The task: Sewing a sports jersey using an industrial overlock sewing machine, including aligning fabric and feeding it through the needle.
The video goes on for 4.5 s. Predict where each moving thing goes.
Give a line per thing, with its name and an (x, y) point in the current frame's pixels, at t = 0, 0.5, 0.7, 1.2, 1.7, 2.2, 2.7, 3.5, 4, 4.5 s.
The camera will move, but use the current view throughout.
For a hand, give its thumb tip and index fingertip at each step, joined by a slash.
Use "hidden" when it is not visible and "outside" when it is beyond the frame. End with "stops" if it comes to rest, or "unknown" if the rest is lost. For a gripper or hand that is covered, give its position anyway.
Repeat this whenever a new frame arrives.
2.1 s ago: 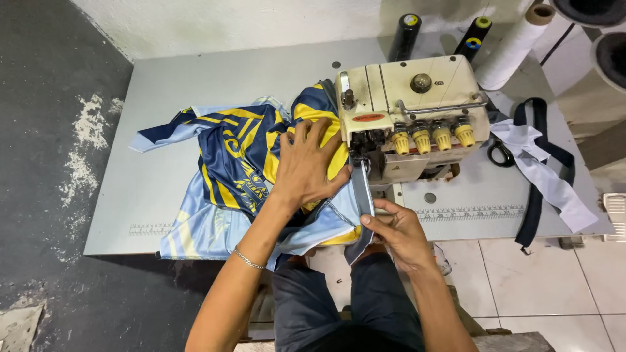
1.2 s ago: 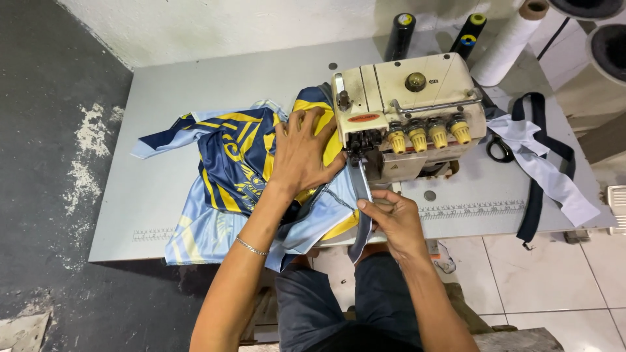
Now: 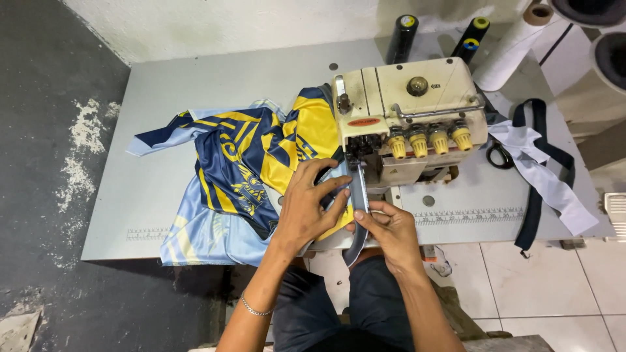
left hand: (345, 190)/(350, 182) (346, 189)/(348, 170) stops
right hand: (350, 212)/(353, 204) (354, 208)/(356, 206) (356, 211)/(358, 208) (354, 211)/(357, 208) (372, 207)/(372, 205) (484, 94)/(486, 125) (467, 114)/(480, 114) (354, 235)/(366, 224) (353, 236)/(349, 238) (358, 244)/(358, 241)

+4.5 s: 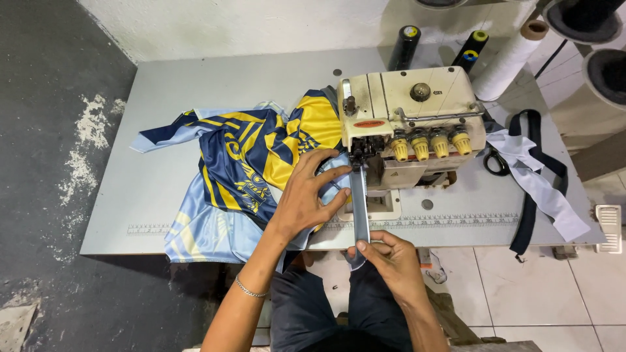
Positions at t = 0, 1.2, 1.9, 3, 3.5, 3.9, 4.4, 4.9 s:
blue and yellow sports jersey: (251, 178) (253, 170) (248, 175) (241, 181) (242, 188) (256, 199) (247, 204) (242, 199)
short gray fabric strip: (360, 217) (363, 212) (363, 215) (417, 216) (427, 218) (435, 220) stops
left hand: (348, 188)/(350, 169) (349, 171)/(345, 151) (343, 156)/(341, 140) (317, 125)/(302, 122) (314, 211)/(305, 192) (377, 243)/(365, 220) (326, 204)/(323, 192) (274, 144)/(281, 130)
right hand: (358, 244)/(358, 241) (364, 233)/(366, 227) (358, 228)/(362, 221) (421, 190)/(426, 189) (365, 204)/(366, 215) (396, 178)/(394, 205) (369, 214)/(375, 205) (289, 225)/(306, 209)

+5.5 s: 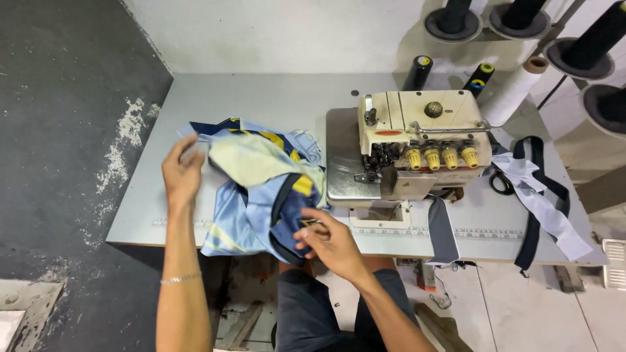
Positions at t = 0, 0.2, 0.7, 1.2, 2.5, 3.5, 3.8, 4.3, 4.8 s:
blue and yellow sports jersey: (262, 188) (261, 193) (266, 190) (221, 129) (285, 194) (293, 192) (295, 193) (292, 198) (317, 188)
long white and gray fabric strip: (539, 203) (539, 203) (539, 203) (539, 203) (539, 203) (539, 203) (539, 203) (539, 203) (530, 171)
left hand: (203, 149)/(198, 132) (235, 185)/(234, 170) (217, 178)/(221, 178) outside (363, 185)/(348, 175) (358, 192)/(360, 177) (363, 184)/(362, 170) (360, 182)/(358, 167) (359, 189)/(356, 171)
right hand: (302, 234)/(302, 211) (302, 213)/(298, 207) (267, 165)/(268, 162) (291, 202)/(286, 211) (345, 218)/(343, 215) (376, 218)/(376, 188) (381, 208)/(388, 182) (372, 221)/(369, 219) (523, 178)/(527, 176)

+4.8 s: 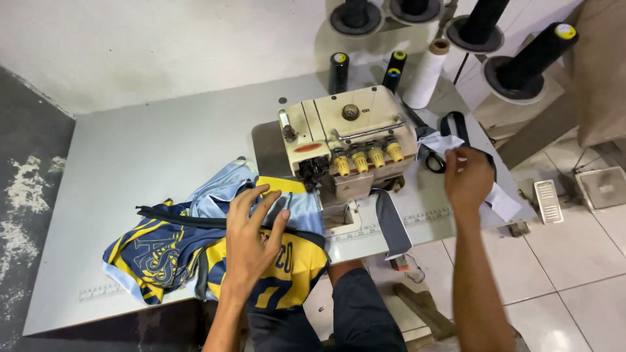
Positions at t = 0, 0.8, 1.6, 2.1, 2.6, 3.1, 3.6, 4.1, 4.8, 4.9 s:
blue and yellow sports jersey: (220, 240) (179, 282) stops
long white and gray fabric strip: (452, 149) (478, 268) (324, 226) (276, 237) (340, 322) (316, 339) (307, 261) (291, 280) (300, 284) (302, 284)
left hand: (287, 213)/(280, 194) (403, 261)/(410, 255) (266, 272)/(278, 277) (140, 213)/(172, 199) (327, 319)/(319, 316) (312, 305)/(282, 310) (252, 262)/(255, 254) (271, 243)/(273, 222) (283, 242)/(288, 225) (283, 235)/(286, 215)

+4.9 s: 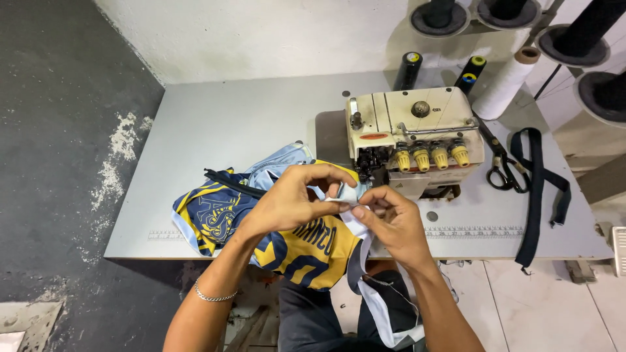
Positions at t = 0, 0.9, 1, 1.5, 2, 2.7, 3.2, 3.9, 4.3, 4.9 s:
long white and gray fabric strip: (360, 254) (369, 239) (370, 244) (371, 244) (368, 242) (363, 247) (367, 246) (363, 247) (360, 241) (355, 240)
left hand: (347, 208)/(353, 190) (328, 156)/(331, 146) (325, 154)/(324, 137) (336, 162)/(326, 141) (334, 160)/(320, 134) (337, 163)/(320, 133) (348, 160)/(334, 138) (336, 168)/(331, 150) (347, 159)/(342, 139) (350, 159)/(344, 139)
right hand: (355, 209)/(360, 204) (356, 209)/(373, 199) (362, 204)/(369, 208) (357, 210)/(363, 214) (358, 213)/(363, 205) (349, 228)/(353, 222) (358, 217)/(371, 210) (353, 220)/(358, 218) (356, 216)/(366, 217) (353, 217)/(355, 209)

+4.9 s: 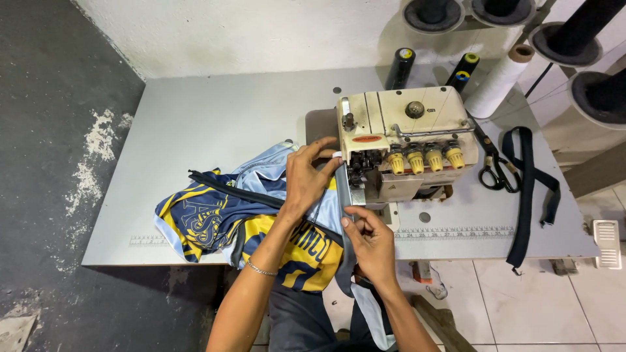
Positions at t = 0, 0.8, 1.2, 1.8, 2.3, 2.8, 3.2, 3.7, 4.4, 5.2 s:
long white and gray fabric strip: (348, 244) (347, 247) (348, 249) (356, 248) stops
left hand: (343, 160)/(337, 139) (339, 164)/(334, 144) (327, 196)/(332, 165) (338, 197)/(333, 149) (341, 191)/(336, 140) stops
right hand: (346, 220)/(348, 211) (345, 223)/(347, 193) (347, 225)/(346, 193) (358, 226)/(356, 193) (361, 216)/(361, 189) (355, 217)/(372, 191) (353, 221)/(362, 211) (354, 217)/(357, 216) (357, 220)/(358, 219) (353, 214)/(358, 214)

